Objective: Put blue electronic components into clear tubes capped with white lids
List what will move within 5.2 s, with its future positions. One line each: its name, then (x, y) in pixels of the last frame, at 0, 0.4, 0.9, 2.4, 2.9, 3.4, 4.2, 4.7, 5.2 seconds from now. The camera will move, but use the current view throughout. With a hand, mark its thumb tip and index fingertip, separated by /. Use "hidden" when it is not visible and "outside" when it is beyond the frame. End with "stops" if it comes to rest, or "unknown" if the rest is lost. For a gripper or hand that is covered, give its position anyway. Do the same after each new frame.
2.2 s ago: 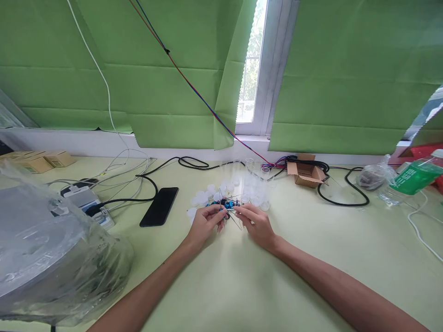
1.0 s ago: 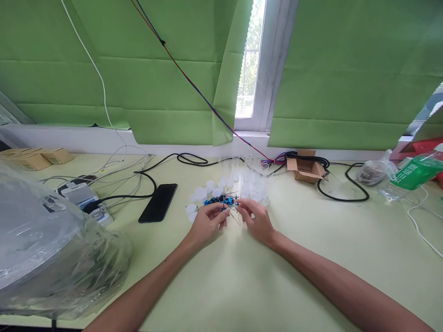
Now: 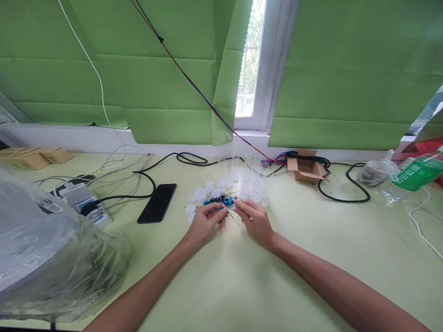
right hand: (238, 210)/(231, 202) (237, 209)/(231, 208) (238, 208)/(234, 215) (235, 209)/(242, 221) (235, 210)/(231, 210) (235, 211)/(229, 210) (237, 207)/(232, 213) (239, 207)/(236, 209) (238, 208)/(232, 204)

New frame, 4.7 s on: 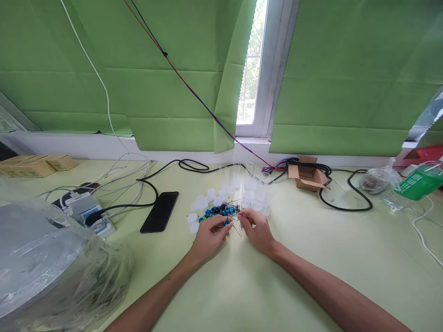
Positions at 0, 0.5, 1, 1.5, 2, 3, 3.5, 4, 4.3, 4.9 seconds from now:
blue electronic component with wire leads: (227, 222) (225, 218) (226, 217) (225, 218) (225, 220) (224, 221) (214, 214) (209, 215) (205, 215) (204, 216)
left hand: (233, 224)/(235, 224) (231, 219)/(231, 223) (230, 220)/(231, 223) (230, 221)/(231, 224) (230, 222)/(232, 225) (230, 222)/(231, 219) (220, 214)/(220, 216) (219, 212)/(220, 215) (215, 210)/(217, 217) (214, 210)/(217, 215)
right hand: (241, 217)/(238, 219) (240, 218)/(235, 214) (240, 217)/(234, 216) (240, 217)/(238, 225) (241, 217)/(240, 226) (238, 221)/(237, 228) (239, 220)/(236, 224) (239, 223)/(237, 227) (239, 222)/(236, 226) (232, 223)/(228, 218)

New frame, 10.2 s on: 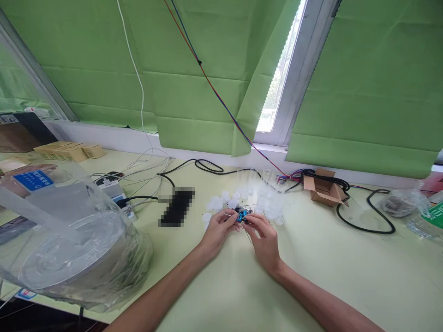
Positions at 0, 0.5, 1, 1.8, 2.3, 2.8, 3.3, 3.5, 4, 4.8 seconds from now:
right hand: (247, 225)/(244, 219) (246, 224)/(246, 220) (248, 223)/(247, 223) (246, 224)/(245, 219) (246, 224)/(245, 220) (248, 221)/(247, 229) (252, 219)/(248, 224) (246, 223)/(247, 217) (247, 222)/(247, 226) (248, 222)/(249, 215)

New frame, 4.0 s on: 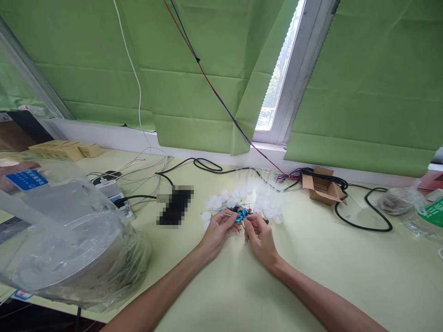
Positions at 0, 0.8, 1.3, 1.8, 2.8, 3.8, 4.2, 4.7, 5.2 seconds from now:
right hand: (246, 221)/(246, 225) (247, 221)/(247, 214) (246, 221)/(245, 222) (250, 217)/(250, 234) (244, 221)/(244, 223) (244, 219)/(242, 218) (248, 215)/(247, 231) (250, 215)/(246, 229) (243, 220)/(243, 219)

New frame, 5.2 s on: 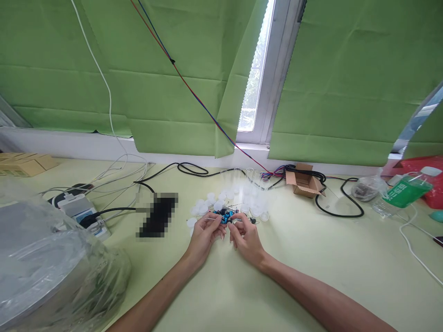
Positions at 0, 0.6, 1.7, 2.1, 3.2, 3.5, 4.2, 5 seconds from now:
right hand: (229, 224)/(229, 222) (235, 218)/(238, 237) (234, 219)/(237, 235) (236, 218)/(233, 228) (236, 218)/(237, 238) (229, 225)/(230, 222) (234, 220)/(237, 236) (230, 225)/(230, 223)

